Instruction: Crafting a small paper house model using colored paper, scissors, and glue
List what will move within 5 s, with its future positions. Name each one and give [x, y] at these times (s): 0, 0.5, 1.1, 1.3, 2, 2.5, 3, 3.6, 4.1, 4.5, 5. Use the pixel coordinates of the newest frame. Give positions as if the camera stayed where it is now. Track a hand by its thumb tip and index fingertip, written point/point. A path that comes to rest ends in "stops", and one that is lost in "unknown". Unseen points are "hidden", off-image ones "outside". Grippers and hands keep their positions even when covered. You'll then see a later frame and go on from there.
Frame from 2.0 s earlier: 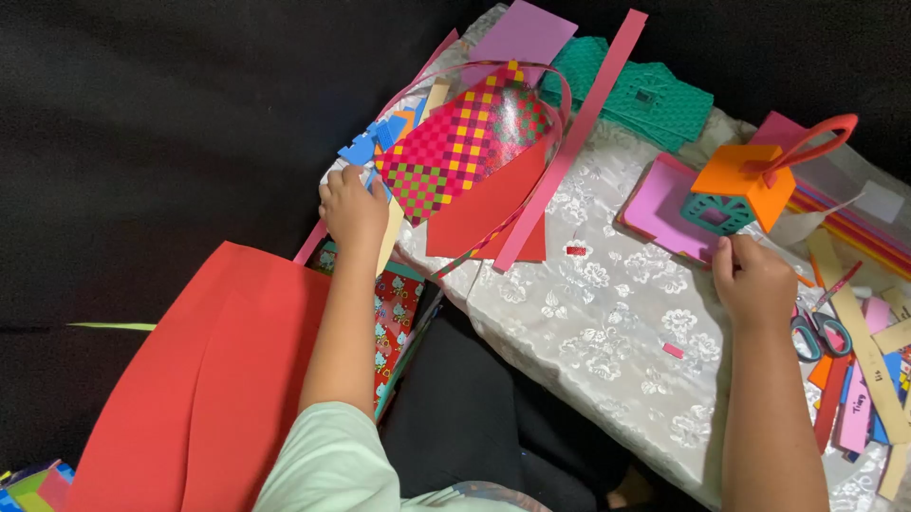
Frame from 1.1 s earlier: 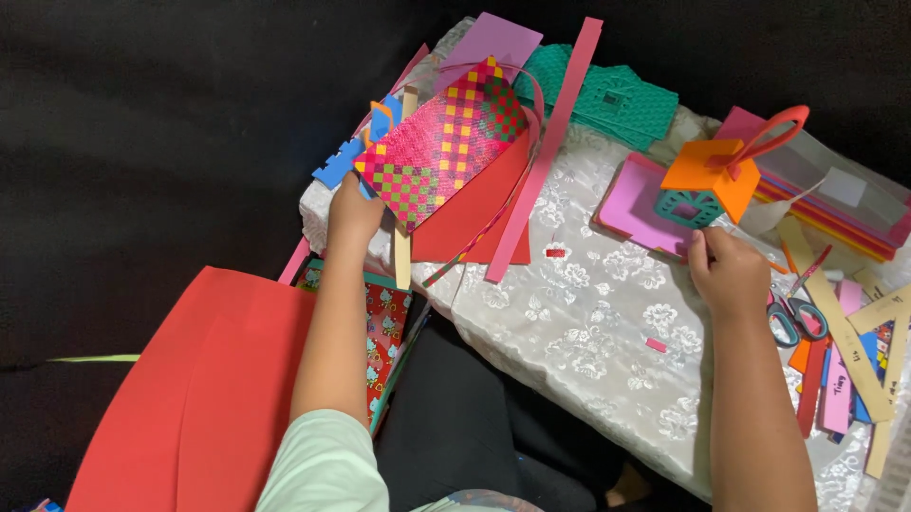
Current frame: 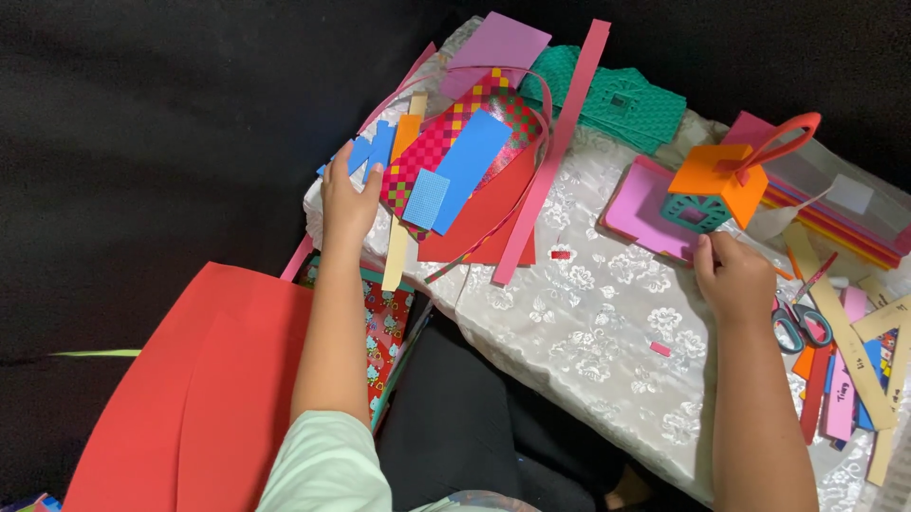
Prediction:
large blue foam sheet: [468, 168] [468, 168] [468, 168] [468, 168] [500, 143] [663, 84] [674, 143] [704, 201] [685, 167] [693, 171] [698, 170]
small light blue textured foam piece: [426, 198] [433, 201] [401, 171] [389, 160] [415, 162] stops
long beige labeled strip: [840, 327] [840, 327] [840, 327] [840, 327] [840, 327] [840, 327] [840, 327] [824, 297] [866, 317] [893, 295] [907, 314]
pink labeled strip: [844, 377] [844, 377] [844, 377] [844, 377] [844, 377] [844, 377] [844, 377] [843, 325] [849, 368] outside outside
short beige labeled strip: [883, 319] [883, 319] [883, 319] [883, 319] [883, 319] [883, 319] [883, 319] outside outside outside outside
left hand: [376, 168]/[350, 145] [431, 212]/[413, 198] [412, 191]/[386, 167] [396, 176]/[357, 143] [477, 177]/[465, 150] [648, 109]/[676, 104] [626, 141]/[705, 148] [656, 182]/[731, 223] [633, 156]/[716, 189] [644, 158]/[721, 181] [652, 157]/[724, 186]
right hand: [707, 242]/[711, 266] [707, 244]/[714, 266] [708, 243]/[715, 269] [706, 241]/[713, 268] [714, 240]/[722, 257] [716, 244]/[718, 260] [738, 244]/[732, 261] [900, 294]/[894, 300] outside/[910, 318] [874, 356]/[903, 343] [882, 386]/[883, 385]

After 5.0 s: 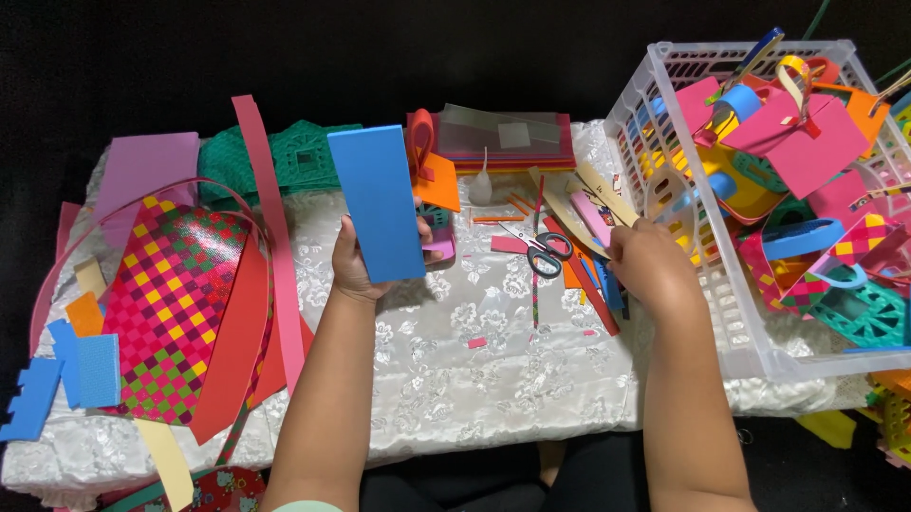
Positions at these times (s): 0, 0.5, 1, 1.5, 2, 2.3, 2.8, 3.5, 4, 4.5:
large blue foam sheet: [379, 203] [369, 198] [389, 182] [419, 164] [455, 185] [464, 196] [461, 195] [448, 188] [445, 189] [438, 188]
narrow blue labeled template strip: [604, 279] [602, 260] [593, 234] [425, 221] [442, 229] [451, 234] [450, 234] [466, 226] [459, 228] [450, 228]
long beige labeled strip: [576, 223] [548, 236] stops
pink labeled strip: [592, 219] [589, 238] stops
left hand: [335, 215]/[415, 197] [333, 222]/[416, 203] [357, 235]/[438, 210] [388, 207]/[449, 226] [422, 208]/[475, 224] [428, 206]/[480, 252] [429, 204]/[479, 232] [413, 208]/[463, 202] [449, 252]/[456, 213] [446, 254]/[454, 225]
right hand: [616, 263]/[616, 261] [598, 272]/[618, 276] [595, 235]/[597, 239] [421, 242]/[438, 228] [428, 288]/[452, 231] [437, 293]/[459, 240] [437, 290]/[455, 235] [458, 284]/[468, 227] [448, 289]/[455, 227] [444, 290]/[463, 218]

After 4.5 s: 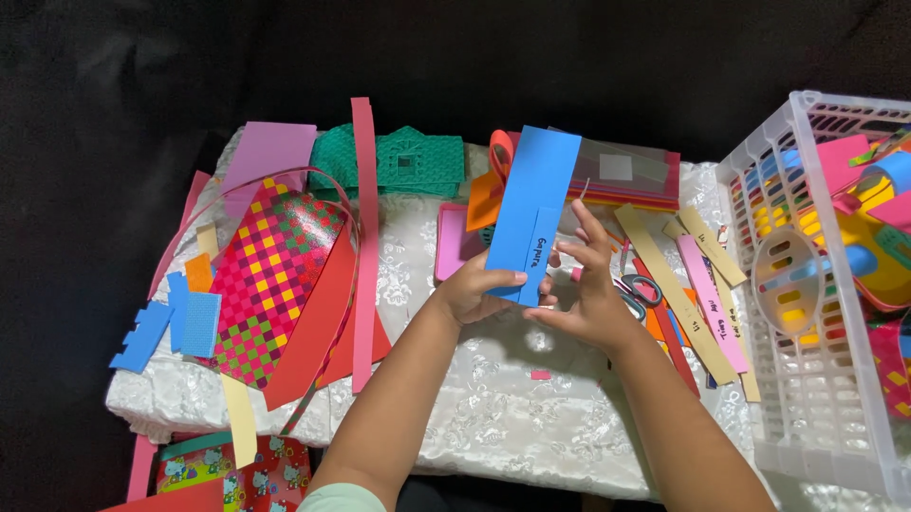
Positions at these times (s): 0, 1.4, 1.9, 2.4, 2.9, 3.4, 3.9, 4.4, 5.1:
large blue foam sheet: [532, 213] [550, 226] [562, 234] [581, 232] [568, 238] [558, 241] [480, 203] [485, 213] [518, 234]
narrow blue labeled template strip: [538, 256] [551, 270] [554, 279] [574, 266] [543, 274] [525, 273] [458, 244] [461, 252] [483, 263]
black-handled scissors: [631, 289] [631, 289] [631, 289] [631, 289] [631, 289] [631, 289] [617, 288] [600, 271] [536, 287]
left hand: [528, 281]/[540, 252] [539, 290]/[557, 246] [541, 298]/[562, 245] [568, 341]/[573, 249] [566, 287]/[563, 263] [566, 255]/[546, 259] [472, 216]/[501, 238] [473, 221]/[486, 268] [506, 250]/[500, 288]
right hand: [519, 316]/[555, 249] [565, 254]/[570, 222] [569, 249]/[569, 232] [594, 237]/[591, 233] [583, 248]/[588, 235] [563, 249]/[570, 236] [621, 315]/[639, 303] [600, 291]/[607, 275] [512, 299]/[517, 301]

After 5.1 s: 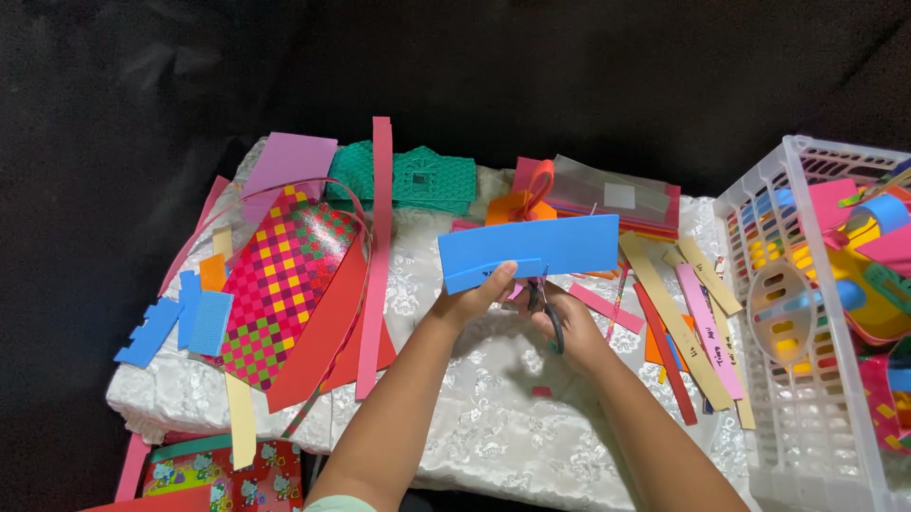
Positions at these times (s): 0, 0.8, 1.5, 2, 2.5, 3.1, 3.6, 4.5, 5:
large blue foam sheet: [530, 249] [525, 248] [537, 258] [542, 266] [542, 270] [537, 270] [528, 271] [519, 265] [518, 262]
narrow blue labeled template strip: [494, 274] [490, 271] [496, 280] [504, 285] [506, 287] [505, 287] [513, 294] [510, 288] [508, 286]
black-handled scissors: [544, 300] [540, 301] [544, 302] [553, 306] [554, 308] [552, 303] [568, 312] [576, 300] [569, 287]
blue textured foam offcut: hidden hidden hidden hidden hidden hidden [608, 297] [625, 335] [667, 357]
left hand: [517, 263]/[509, 299] [516, 259]/[502, 299] [528, 272]/[514, 306] [529, 275]/[514, 305] [535, 280]/[517, 308] [536, 275]/[515, 306] [546, 284]/[532, 316] [539, 286]/[525, 317] [547, 286]/[528, 309]
right hand: [520, 311]/[523, 315] [524, 309]/[535, 326] [519, 304]/[528, 324] [527, 304]/[530, 314] [521, 307]/[529, 318] [531, 306]/[532, 324] [544, 304]/[533, 317] [566, 309]/[549, 304] [530, 303]/[540, 292]

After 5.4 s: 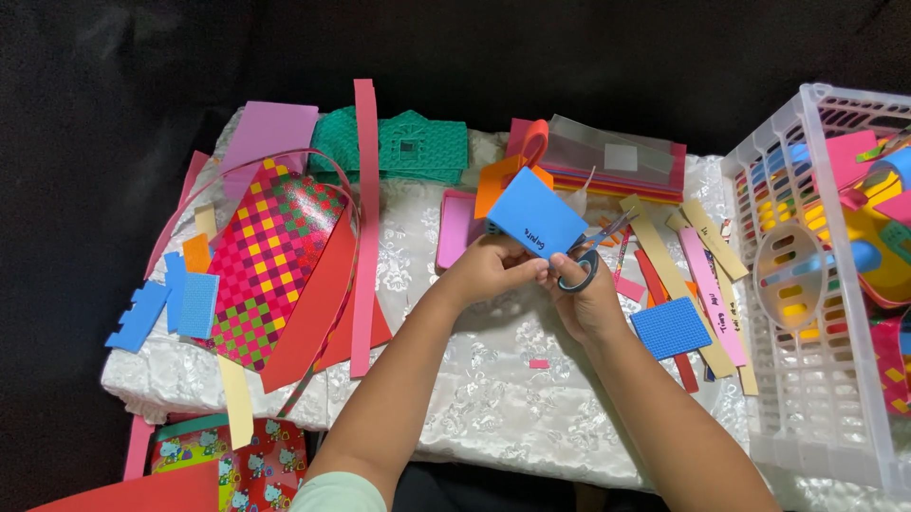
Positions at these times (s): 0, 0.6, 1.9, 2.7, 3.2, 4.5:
large blue foam sheet: [539, 210] [550, 214] [508, 190] [508, 192] [503, 190] [587, 182]
narrow blue labeled template strip: [527, 233] [538, 238] [490, 205] [489, 207] [484, 205] [471, 193]
black-handled scissors: [589, 250] [591, 251] [534, 274] [535, 271] [537, 265] [563, 267]
left hand: [550, 263]/[544, 275] [552, 264]/[531, 262] [503, 222]/[501, 226] [505, 225]/[510, 222] [505, 221]/[504, 224] [480, 208]/[493, 215]
right hand: [551, 255]/[553, 241] [551, 254]/[553, 236] [525, 289]/[517, 283] [524, 291]/[527, 283] [524, 287]/[534, 286] [541, 290]/[542, 283]

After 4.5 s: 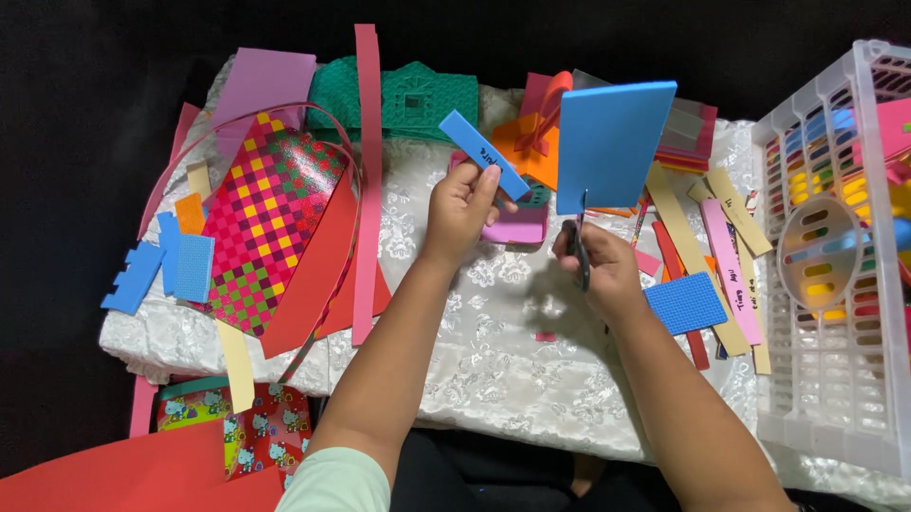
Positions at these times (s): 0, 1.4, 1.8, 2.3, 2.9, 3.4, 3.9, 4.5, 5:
large blue foam sheet: [612, 145] [544, 160] [444, 118] [434, 112] [522, 133] [557, 156] stops
narrow blue labeled template strip: [484, 155] [528, 227] [527, 223] [708, 200] [698, 208] stops
black-handled scissors: [579, 238] [554, 239] [559, 236] [792, 200] [550, 240] stops
left hand: [493, 172]/[506, 179] [518, 202]/[527, 180] [450, 160]/[453, 165] [436, 155]/[446, 155] [498, 171]/[491, 181] [529, 188]/[519, 199] [529, 190]/[518, 203] stops
right hand: [555, 262]/[556, 254] [534, 253]/[549, 246] [542, 249]/[560, 240] [759, 208]/[769, 180] [537, 252]/[521, 246] [530, 257]/[528, 255] [535, 255]/[531, 254] [545, 260]/[535, 262] [538, 256]/[533, 263]

